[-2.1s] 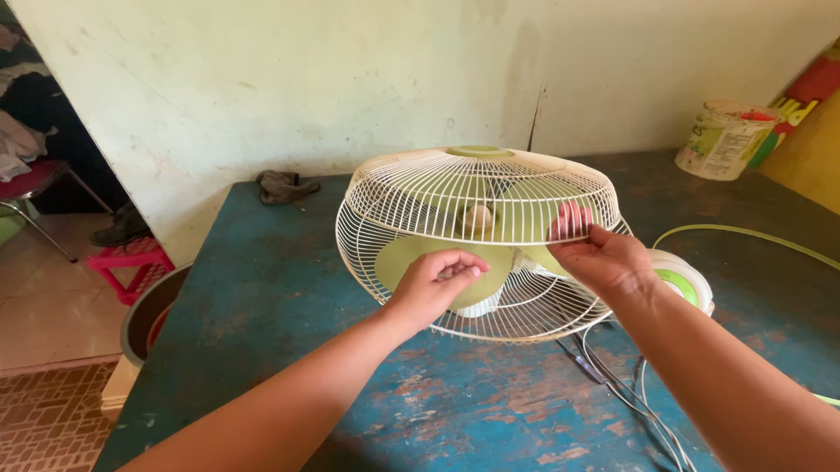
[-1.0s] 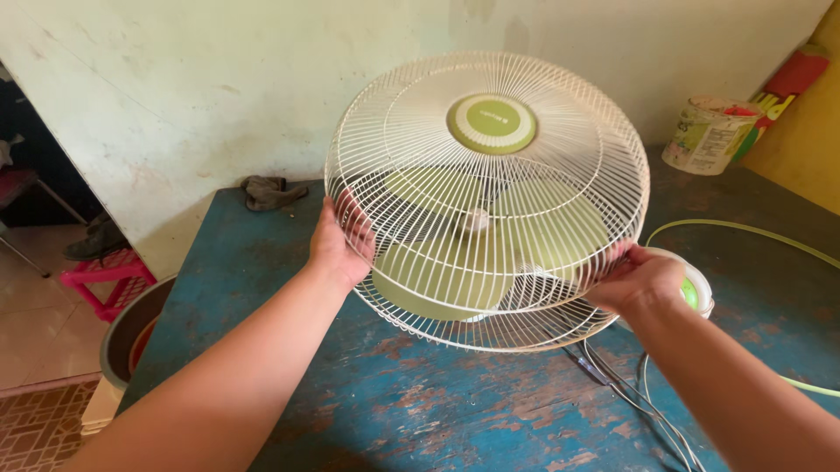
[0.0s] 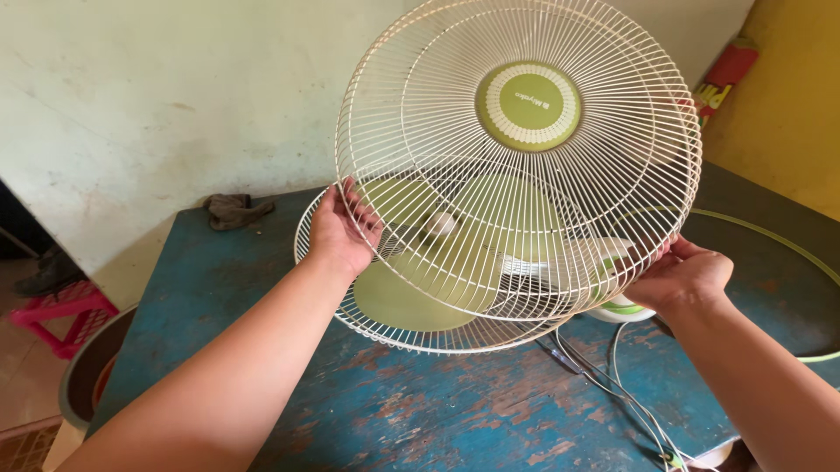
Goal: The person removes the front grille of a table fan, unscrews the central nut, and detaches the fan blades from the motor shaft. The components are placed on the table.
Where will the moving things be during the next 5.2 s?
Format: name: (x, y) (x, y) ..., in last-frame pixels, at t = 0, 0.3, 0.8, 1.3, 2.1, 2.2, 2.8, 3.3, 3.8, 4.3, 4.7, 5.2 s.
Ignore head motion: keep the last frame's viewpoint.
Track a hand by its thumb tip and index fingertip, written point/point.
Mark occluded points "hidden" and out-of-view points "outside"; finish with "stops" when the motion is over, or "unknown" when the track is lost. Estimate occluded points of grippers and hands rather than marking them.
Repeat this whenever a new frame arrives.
white wire front grille with green badge: (524, 138) (576, 134) (701, 154) (761, 193) (776, 229) (780, 229) (764, 247) (729, 266) (719, 270) (707, 269) stops
white fan body with rear grille: (472, 275) (472, 275) (472, 275) (472, 275) (462, 265) (460, 265) (437, 265) (429, 257) (435, 256) (433, 255) (431, 250) (444, 263)
green three-blade fan propeller: (442, 240) (442, 240) (442, 240) (442, 240) (436, 237) (435, 239) (418, 247) (410, 240) (418, 239) (417, 236) (421, 235) (442, 247)
white central blade nut: (441, 224) (441, 224) (441, 224) (441, 224) (434, 225) (432, 228) (417, 237) (408, 229) (417, 229) (416, 225) (420, 224) (440, 235)
left hand: (335, 185)/(350, 183) (384, 193)/(401, 185) (491, 198)/(507, 193) (555, 217)/(564, 208) (564, 314)/(573, 278) (565, 321)/(572, 277) (577, 289)/(563, 261) (563, 293)/(551, 254) (569, 296)/(558, 257) (567, 287)/(560, 254) (575, 300)/(545, 253) (460, 277)/(462, 244)
right hand: (676, 243)/(668, 230) (723, 256)/(715, 239) outside outside outside outside outside (829, 374)/(824, 368) (767, 328)/(776, 366) (654, 277)/(654, 270) (585, 291)/(568, 277) (561, 313)/(564, 291)

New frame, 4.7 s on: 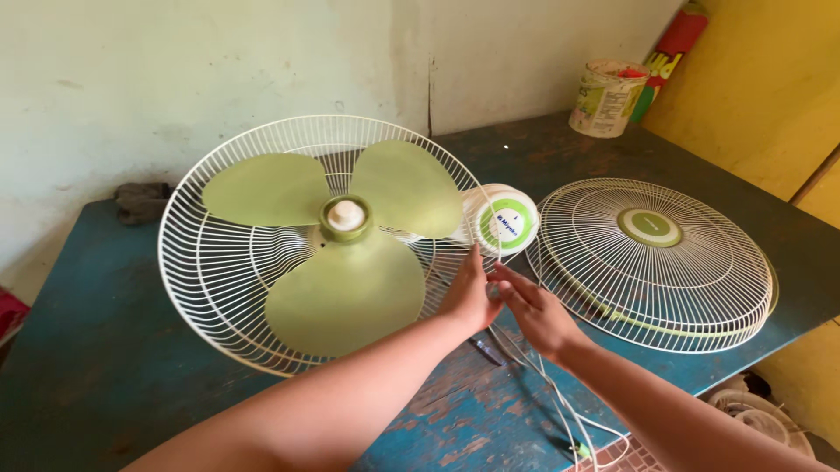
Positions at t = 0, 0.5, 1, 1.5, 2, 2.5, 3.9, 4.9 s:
white fan body with rear grille: (354, 243) (361, 257) (368, 283) (334, 289) (354, 289) (348, 290) (359, 282) (368, 282)
green three-blade fan propeller: (346, 226) (356, 242) (366, 284) (347, 287) (369, 285) (360, 287) (368, 283) (381, 284)
white central blade nut: (345, 214) (356, 228) (371, 282) (364, 283) (372, 284) (368, 286) (374, 282) (377, 282)
left hand: (502, 291)/(474, 242) (365, 276)/(366, 239) (296, 309)/(301, 277) (227, 253)/(215, 214) (227, 251)/(201, 198) (218, 270)/(184, 221) (322, 279)/(304, 269) (347, 305)/(340, 291)
right hand: (502, 284)/(491, 268) (485, 306)/(492, 282) (464, 322)/(485, 298) (352, 299)/(378, 272) (355, 299)/(381, 274) (354, 283)/(389, 284) (360, 285)/(403, 321) (366, 280)/(381, 301)

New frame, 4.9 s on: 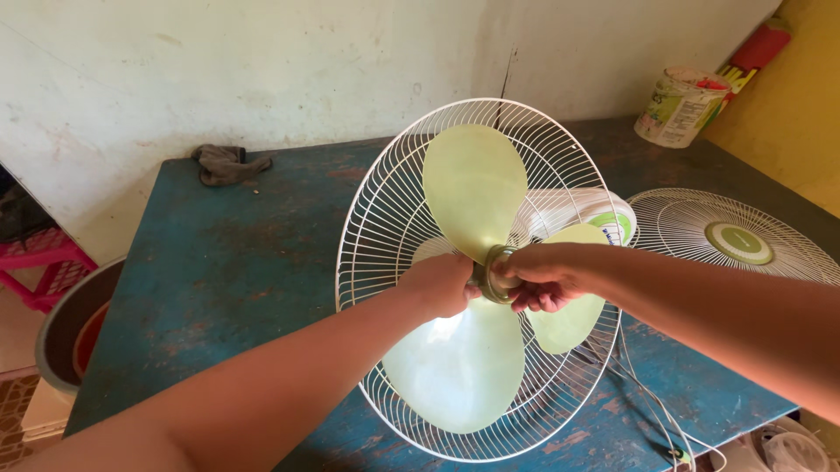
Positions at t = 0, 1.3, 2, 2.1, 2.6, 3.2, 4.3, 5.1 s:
green three-blade fan propeller: (497, 274) (497, 276) (502, 270) (503, 270) (503, 267) (507, 275) stops
left hand: (476, 293)/(462, 277) (475, 289)/(484, 272) (484, 285)/(486, 280) (488, 281)/(487, 286) (484, 254)/(480, 258) (491, 260)/(477, 261) (479, 290)/(482, 277) (504, 285)/(486, 273)
right hand: (495, 270)/(512, 293) (494, 289)/(517, 263) (501, 259)/(523, 278) (500, 259)/(521, 279) (497, 259)/(526, 277) (528, 285)/(541, 259) (536, 300)/(507, 232) (527, 264)/(521, 252)

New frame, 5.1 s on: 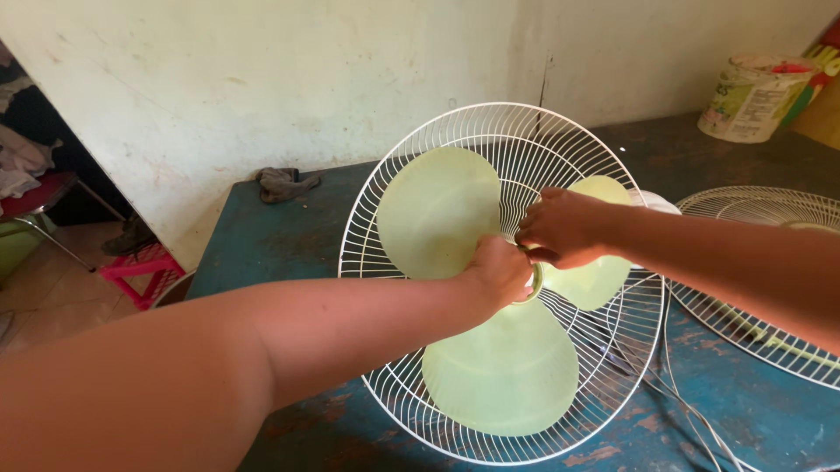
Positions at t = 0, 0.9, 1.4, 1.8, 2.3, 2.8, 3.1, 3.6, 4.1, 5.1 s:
green three-blade fan propeller: (518, 275) (507, 270) (506, 276) (503, 273) (494, 272) (504, 275) (508, 273) (504, 274) (510, 272) (518, 275)
white central blade nut: (528, 278) (516, 270) (515, 275) (515, 272) (519, 270) (511, 273) (516, 272) stops
left hand: (520, 286)/(502, 274) (466, 273)/(459, 217) (443, 184)/(429, 144) (435, 180)/(435, 147) (424, 206)/(426, 138) (482, 315)/(495, 240) (491, 308)/(505, 231) (490, 312)/(484, 257) (507, 317)/(484, 261) (510, 274)/(487, 256)
right hand: (533, 262)/(528, 250) (519, 294)/(534, 258) (508, 289)/(531, 262) (508, 283)/(532, 261) (503, 268)/(538, 296) (499, 280)/(531, 267) (505, 284)/(530, 260) (502, 286)/(531, 277) (502, 262)/(537, 279) (503, 281)/(544, 291)

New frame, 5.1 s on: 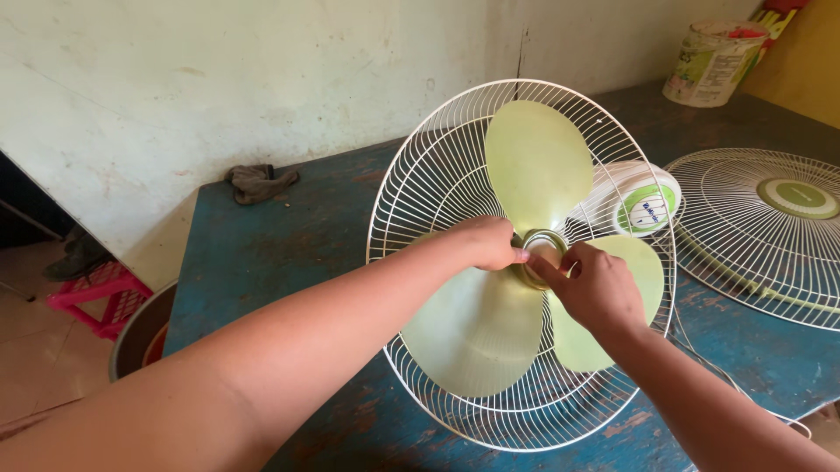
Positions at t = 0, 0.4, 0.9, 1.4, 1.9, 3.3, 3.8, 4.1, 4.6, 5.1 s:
left hand: (531, 258)/(501, 242) (520, 292)/(520, 285) (550, 295)/(557, 277) (550, 305)/(556, 288) (548, 302)/(550, 299) (541, 293)/(538, 293) (563, 318)/(578, 302) (548, 291)/(561, 227) (547, 295)/(565, 234) (548, 297)/(556, 235)
right hand: (530, 266)/(569, 272) (533, 270)/(560, 248) (542, 258)/(570, 250) (547, 241)/(567, 262) (554, 271)/(577, 245) (548, 255)/(566, 251) (554, 281)/(559, 246) (556, 281)/(557, 246) (550, 264)/(572, 266) (558, 279)/(561, 237)

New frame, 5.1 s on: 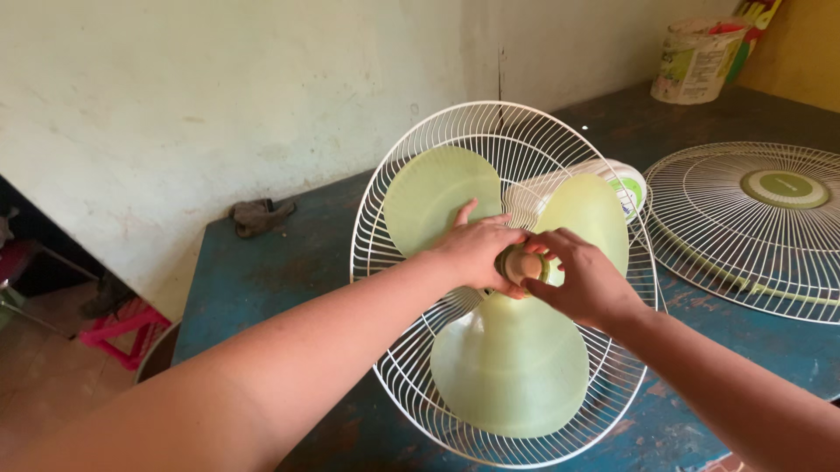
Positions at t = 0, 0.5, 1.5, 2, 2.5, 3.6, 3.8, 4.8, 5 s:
left hand: (522, 304)/(529, 243) (510, 305)/(537, 246) (514, 305)/(537, 244) (526, 291)/(540, 245) (519, 276)/(537, 242) (514, 277)/(529, 251) (518, 278)/(533, 250) (526, 284)/(531, 244) (522, 283)/(534, 250)
right hand: (525, 286)/(526, 245) (518, 275)/(536, 272) (520, 272)/(538, 269) (526, 259)/(554, 288) (524, 278)/(529, 264) (531, 271)/(528, 260) (540, 276)/(526, 254) (522, 271)/(542, 262) (529, 256)/(553, 283)

